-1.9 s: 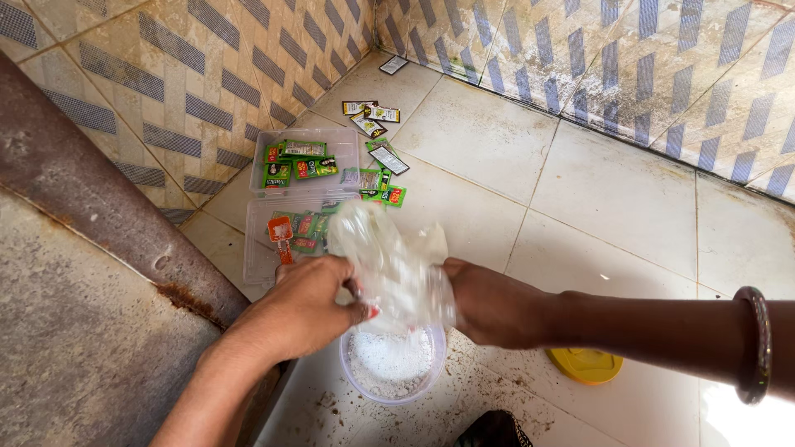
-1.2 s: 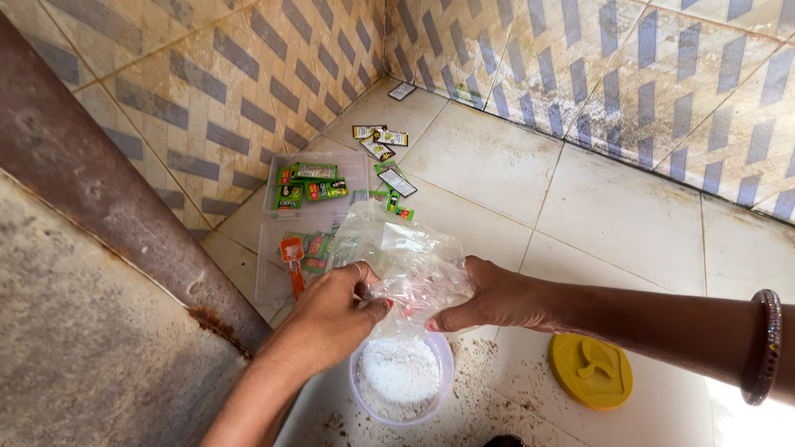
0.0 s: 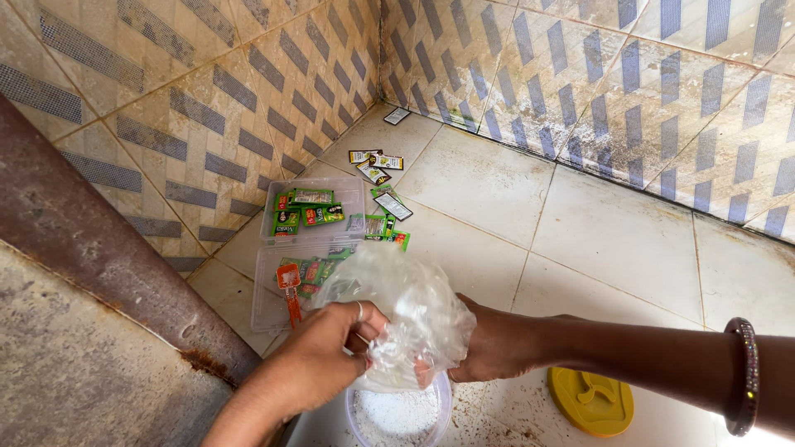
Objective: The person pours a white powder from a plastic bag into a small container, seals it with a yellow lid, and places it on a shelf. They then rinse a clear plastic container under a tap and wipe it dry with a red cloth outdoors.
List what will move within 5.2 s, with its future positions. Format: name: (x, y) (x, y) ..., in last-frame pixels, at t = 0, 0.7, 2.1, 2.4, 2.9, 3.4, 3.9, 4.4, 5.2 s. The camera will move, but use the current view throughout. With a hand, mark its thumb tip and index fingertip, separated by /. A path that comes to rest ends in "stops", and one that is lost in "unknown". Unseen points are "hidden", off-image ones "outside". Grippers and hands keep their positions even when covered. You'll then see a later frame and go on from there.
clear plastic bag: (400, 313) (397, 309) (393, 342) (390, 344) (388, 314) (393, 304) (389, 328) (404, 307) (470, 202)
left hand: (364, 366)/(380, 340) (397, 385)/(401, 326) (383, 406)/(392, 363) (384, 400)/(397, 352) (372, 408)/(358, 378) (378, 379)/(372, 364) (375, 392)/(364, 377) (358, 343)/(373, 322) (409, 225)/(395, 233)
right hand: (448, 379)/(410, 327) (436, 364)/(419, 309) (437, 397)/(411, 390) (438, 396)/(420, 398) (429, 350)/(423, 300) (429, 364)/(408, 325) (435, 382)/(445, 319) (442, 308)/(442, 265) (515, 169)/(504, 171)

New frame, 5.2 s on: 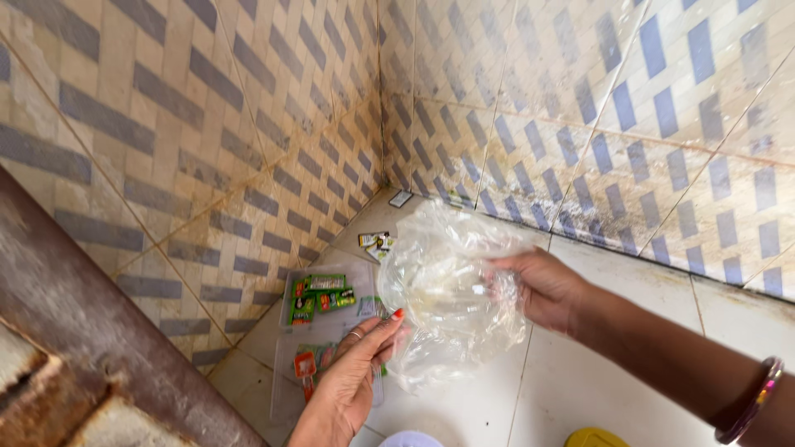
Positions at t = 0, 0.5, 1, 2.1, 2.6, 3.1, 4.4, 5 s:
clear plastic bag: (450, 292) (478, 239) (442, 208) (420, 253) (467, 203) (472, 209) (455, 202) (548, 267)
left hand: (396, 318)/(389, 320) (427, 264)/(386, 263) (422, 208)/(386, 223) (375, 210)/(398, 219) (416, 236)/(411, 234) (373, 228)/(376, 236) (327, 209)/(364, 217) (389, 199)/(376, 221)
right hand: (484, 264)/(478, 262) (518, 204)/(498, 202) (486, 160)/(477, 132) (411, 285)/(403, 210) (484, 138)/(482, 145) (534, 137)/(554, 154) (551, 152)/(555, 147) (497, 201)/(484, 185)

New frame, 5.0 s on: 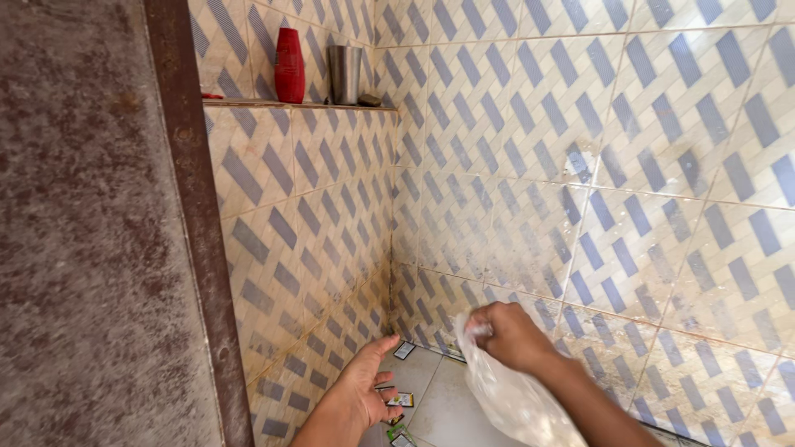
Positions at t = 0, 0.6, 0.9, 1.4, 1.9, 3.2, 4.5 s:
clear plastic bag: (515, 395) (529, 398) (420, 351) (437, 346) (456, 368) (423, 303) (443, 316)
left hand: (395, 337)/(384, 352) (423, 365)/(405, 349) (445, 378)/(391, 328) (416, 316)/(416, 303) (420, 314)/(430, 307) (413, 297)/(418, 297) (416, 317)/(441, 312)
right hand: (474, 341)/(465, 328) (463, 350)/(451, 348) (448, 309)/(438, 300) (446, 294)/(426, 238) (440, 324)/(438, 307) (471, 321)/(440, 303) (444, 300)/(454, 292)

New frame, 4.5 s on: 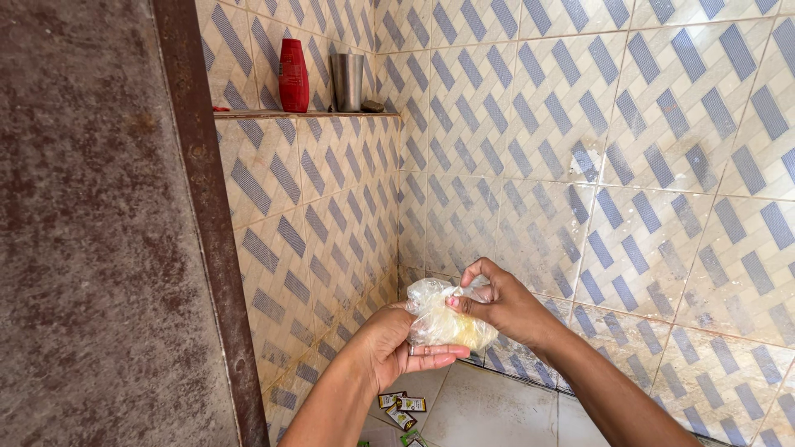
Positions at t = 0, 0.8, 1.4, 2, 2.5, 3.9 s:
clear plastic bag: (450, 317) (454, 313) (482, 308) outside hidden hidden
left hand: (423, 318)/(448, 313) (417, 295)/(434, 309) (436, 287)/(442, 294) (730, 433)/outside unknown
right hand: (450, 301)/(460, 292) (459, 292)/(463, 313) (495, 283)/(490, 302) outside unknown

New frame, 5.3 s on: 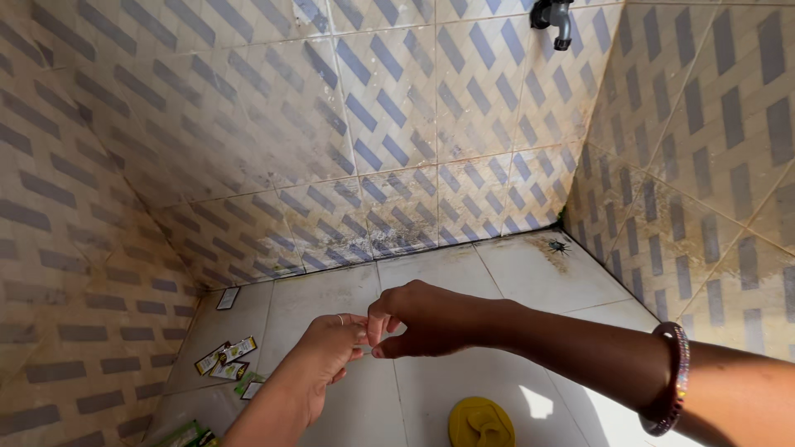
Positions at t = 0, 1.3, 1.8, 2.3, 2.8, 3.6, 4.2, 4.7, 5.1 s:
round yellow lid: (482, 425) (486, 416) (470, 414) (401, 393) (352, 391) (314, 399) (285, 395) outside outside
left hand: (367, 334)/(376, 336) outside outside outside outside outside outside outside outside
right hand: (378, 361)/(377, 349) outside/(453, 409) outside/(439, 400) (421, 426)/(364, 376) (382, 421)/(322, 381) (349, 430)/(283, 384) (322, 427)/(255, 373) outside outside

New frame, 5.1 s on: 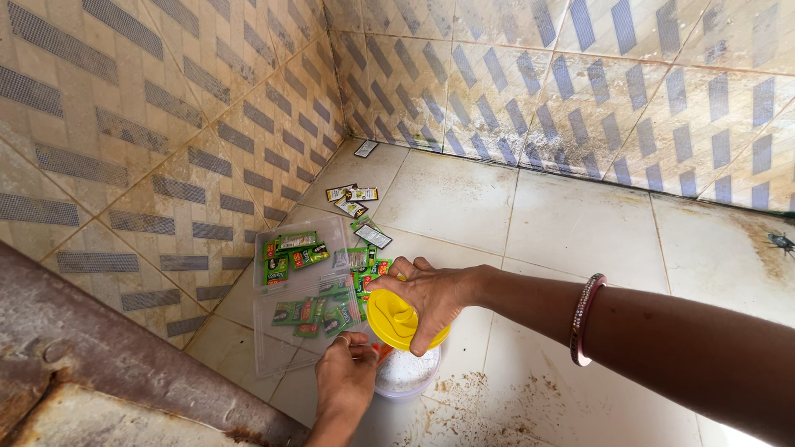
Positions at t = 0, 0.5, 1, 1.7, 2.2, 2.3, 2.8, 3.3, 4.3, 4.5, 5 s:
small round translucent container: (407, 370) (407, 370) (407, 370) (407, 370) (407, 370) (407, 370) (407, 370) (397, 368) (400, 294) (396, 281) (387, 304)
round yellow lid: (404, 315) (386, 327) (381, 347) (385, 350) (386, 351) (386, 352) (390, 354) (391, 347) (428, 258) (422, 233) (403, 250)
orange plastic scoop: (383, 351) (366, 367) hidden hidden hidden hidden hidden hidden hidden hidden hidden
left hand: (367, 351)/(365, 342) (371, 369)/(359, 355) (368, 371)/(357, 356) (357, 360)/(364, 360) (367, 360)/(362, 354) (367, 361)/(361, 355) (364, 362)/(349, 345) (350, 345)/(340, 347) (329, 282)/(340, 276) (323, 272)/(363, 260) (320, 264)/(371, 252)
right hand: (426, 355)/(371, 287) (415, 365)/(354, 304) (423, 389)/(352, 328) (430, 391)/(354, 343) (426, 393)/(353, 342) (422, 393)/(353, 341) (411, 402)/(356, 338) (413, 394)/(357, 316) (403, 259)/(421, 207) (392, 251)/(414, 167) (388, 301)/(380, 189)

